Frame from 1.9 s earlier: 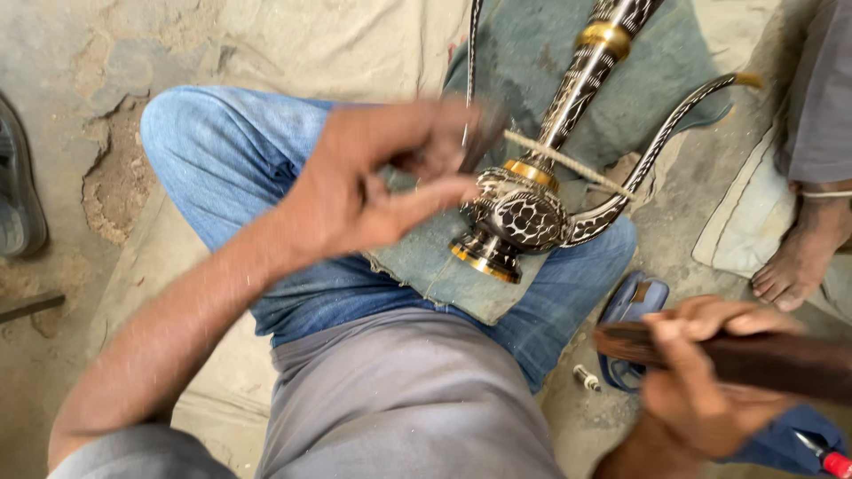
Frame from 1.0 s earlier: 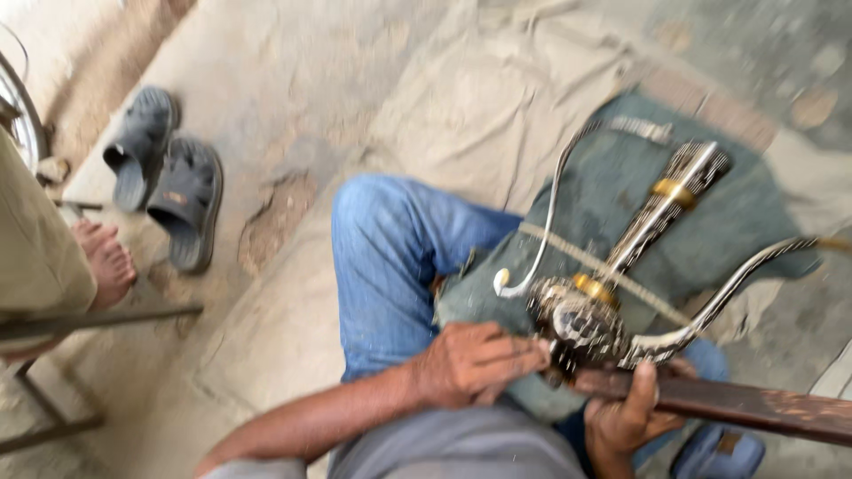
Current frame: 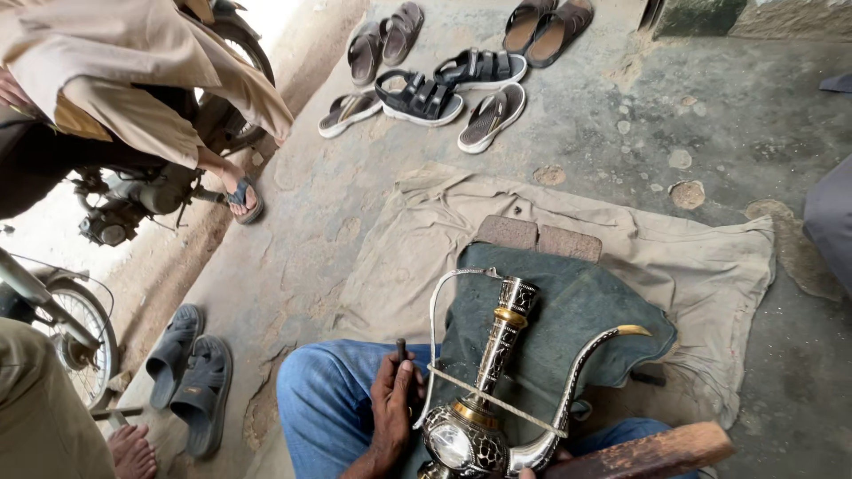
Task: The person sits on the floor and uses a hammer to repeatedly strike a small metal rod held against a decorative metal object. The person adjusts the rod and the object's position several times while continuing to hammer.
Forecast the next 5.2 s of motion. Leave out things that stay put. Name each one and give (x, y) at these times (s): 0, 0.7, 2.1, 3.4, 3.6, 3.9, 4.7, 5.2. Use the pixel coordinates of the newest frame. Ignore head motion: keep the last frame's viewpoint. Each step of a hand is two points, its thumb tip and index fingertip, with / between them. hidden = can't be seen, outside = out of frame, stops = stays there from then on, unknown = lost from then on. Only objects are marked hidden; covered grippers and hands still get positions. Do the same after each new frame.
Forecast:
wooden mallet stick: (632, 459) (669, 443) (606, 440) outside (669, 460) (697, 381) (699, 341) (667, 342)
small dark metal rod (chisel): (403, 362) (410, 364) (422, 339) (464, 397) (461, 387) stops
left hand: (411, 348)/(419, 343) (409, 377)/(409, 361) (432, 328)/(444, 332) (460, 424)/(468, 382) (461, 420)/(466, 372) (460, 419)/(455, 370) (464, 425)/(462, 378) (463, 425)/(460, 378)
right hand: (554, 409)/(568, 388) (529, 380)/(553, 363) (528, 446)/(540, 433) outside outside outside/(696, 452) (723, 423)/(705, 396) (692, 429)/(670, 387)

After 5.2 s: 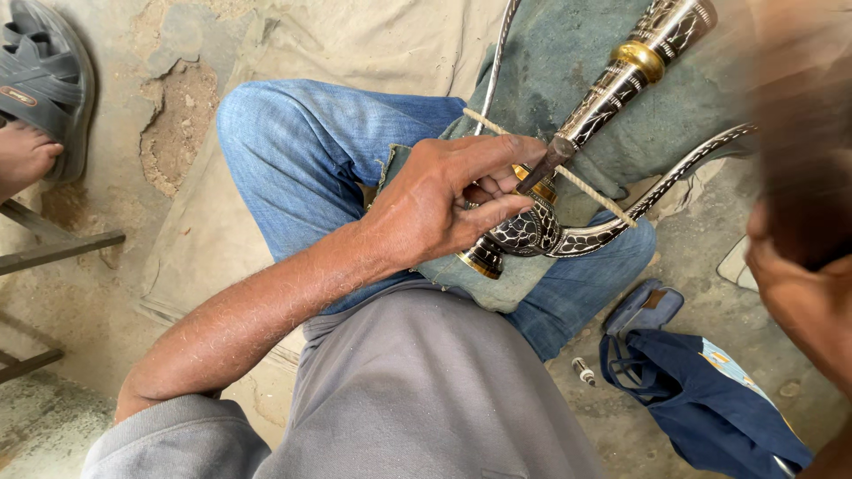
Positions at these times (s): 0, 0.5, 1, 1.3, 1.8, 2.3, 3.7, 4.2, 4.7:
wooden mallet stick: (805, 140) (783, 132) (760, 123) (666, 168) (811, 146) (826, 203) (631, 281) (707, 330) (749, 361)
small dark metal rod (chisel): (542, 166) (548, 172) (546, 174) (547, 177) (545, 176) (551, 172) (453, 137) (595, 225) (598, 253)
left hand: (530, 209)/(545, 150) (532, 209)/(553, 147) (532, 211)/(555, 153) (533, 213)/(554, 151) (530, 211)/(554, 152) (534, 216)/(552, 158) (469, 168)/(463, 141) (562, 247)/(620, 215) (561, 266)/(632, 244)

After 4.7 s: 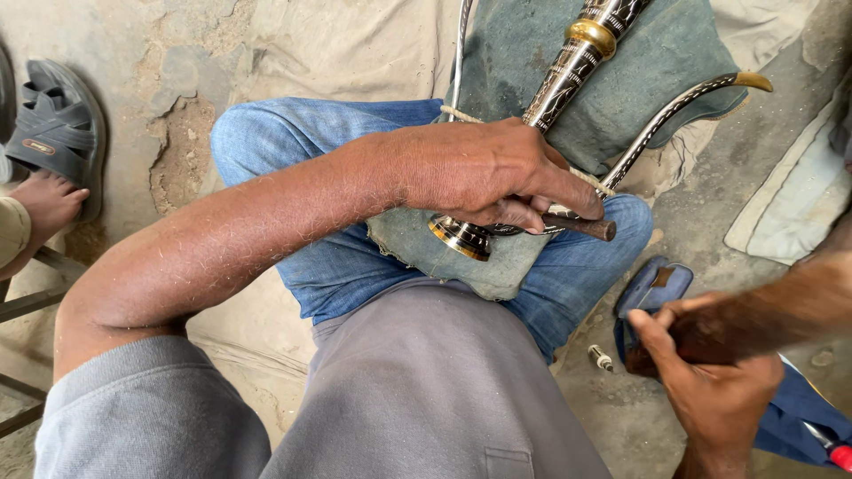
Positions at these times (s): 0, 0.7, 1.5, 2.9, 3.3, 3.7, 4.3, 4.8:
wooden mallet stick: (752, 319) (675, 287) (682, 296) (699, 292) (683, 289) (737, 288) (762, 348) (789, 237)
small dark metal rod (chisel): (576, 224) (582, 233) (582, 231) (584, 228) (584, 226) (603, 216) (579, 210) (564, 185)
left hand: (543, 241)/(607, 210) (548, 245)/(614, 226) (544, 244)/(607, 219) (550, 242)/(615, 222) (546, 242)/(608, 222) (559, 235)/(616, 206) (545, 231)/(594, 201) (543, 213)/(581, 167)
right hand: (641, 318)/(675, 314) (647, 308)/(678, 314) (657, 307)/(689, 308) (660, 303)/(688, 309) (660, 294)/(696, 296) (643, 296)/(675, 284) (671, 314)/(717, 311) (694, 284)/(734, 265)

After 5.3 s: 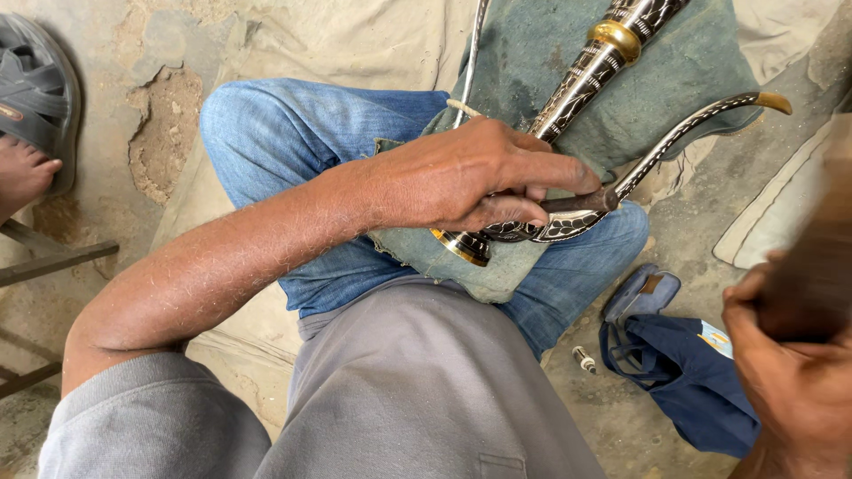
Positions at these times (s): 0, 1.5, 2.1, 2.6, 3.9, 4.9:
wooden mallet stick: (815, 253) (803, 279) (716, 167) (716, 160) (804, 247) (800, 222)
small dark metal rod (chisel): (576, 204) (573, 149) (555, 140) (560, 118) (578, 174) (582, 179)
left hand: (551, 229)/(593, 187) (551, 193)/(575, 141) (541, 180)/(574, 124) (541, 162)/(566, 119) (546, 201)/(599, 147) (545, 205)/(599, 157)
right hand: (730, 303)/(758, 282) (729, 282)/(779, 260) (698, 242)/(735, 188) (697, 232)/(738, 173) (725, 261)/(760, 237) (718, 269)/(750, 250)

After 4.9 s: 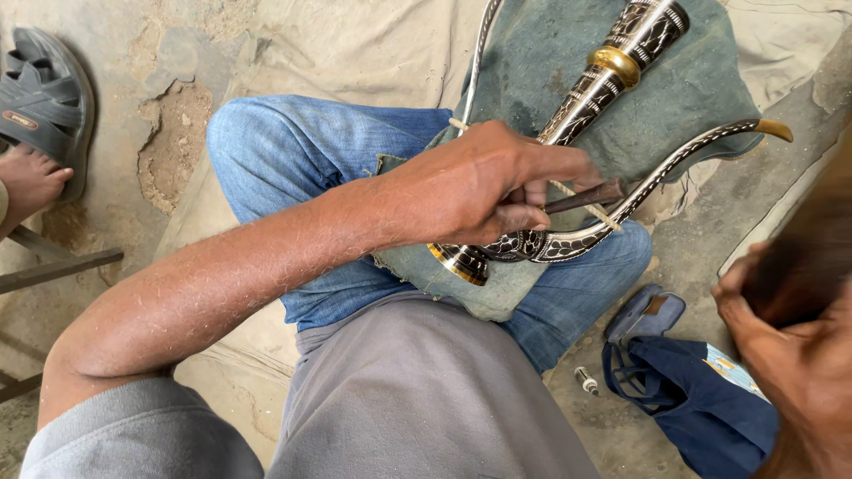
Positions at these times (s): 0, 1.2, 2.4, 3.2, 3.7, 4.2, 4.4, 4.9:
wooden mallet stick: (809, 246) (710, 255) (772, 323) (758, 276) (782, 240) (812, 311) (804, 320) (812, 283)
small dark metal rod (chisel): (583, 198) (580, 210) (586, 220) (581, 228) (584, 220) (580, 215) stops
left hand: (546, 224)/(601, 177) (548, 237)/(607, 198) (546, 239)/(616, 207) (547, 243)/(605, 222) (553, 239)/(602, 208) (549, 243)/(600, 204) (551, 243)/(597, 203) (543, 244)/(582, 208)
right hand: (726, 292)/(758, 273) (714, 302)/(744, 274) (710, 305)/(736, 303) (716, 307)/(748, 304) (744, 312)/(768, 304) (742, 310)/(755, 309) (738, 314)/(769, 287) (735, 314)/(762, 290)

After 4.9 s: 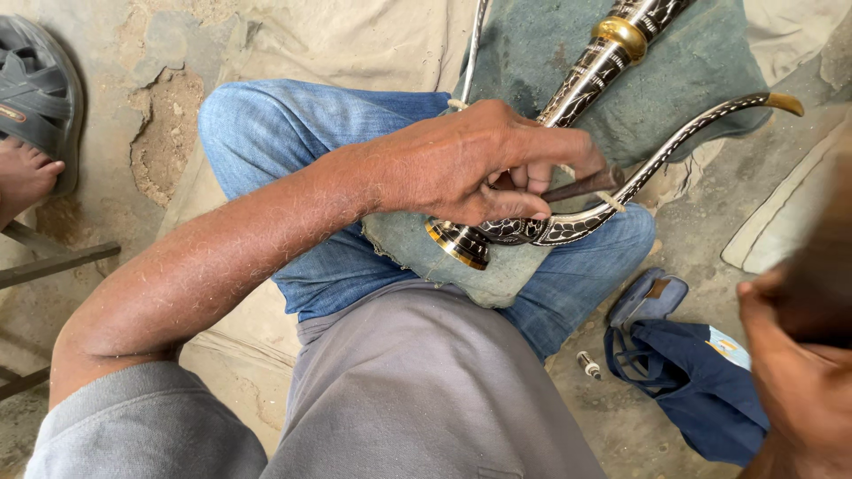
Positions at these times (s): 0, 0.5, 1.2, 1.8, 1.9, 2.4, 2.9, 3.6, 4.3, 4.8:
wooden mallet stick: (821, 259) (648, 267) (600, 267) (770, 305) (795, 293) (832, 261) (730, 215) (829, 277) (728, 208) (788, 199)
small dark metal rod (chisel): (580, 186) (335, 73) (443, 170) (546, 188) (551, 184) (554, 189) (554, 195) (556, 187) (551, 189) (554, 196)
left hand: (545, 224)/(585, 186) (374, 104)/(352, 72) (459, 201)/(452, 173) (530, 217)/(555, 161) (532, 220)/(559, 160) (535, 223)/(560, 163) (535, 224)/(560, 167) (533, 222)/(559, 163) (536, 220)/(560, 161) (534, 225)/(559, 169)
right hand: (741, 292)/(770, 268) (594, 278)/(616, 263) (556, 271)/(577, 257) (691, 308)/(738, 293) (723, 305)/(757, 290) (782, 289)/(792, 285) (788, 281)/(788, 293) (783, 243)/(772, 265) (791, 267)/(794, 283) (792, 278)/(795, 298)

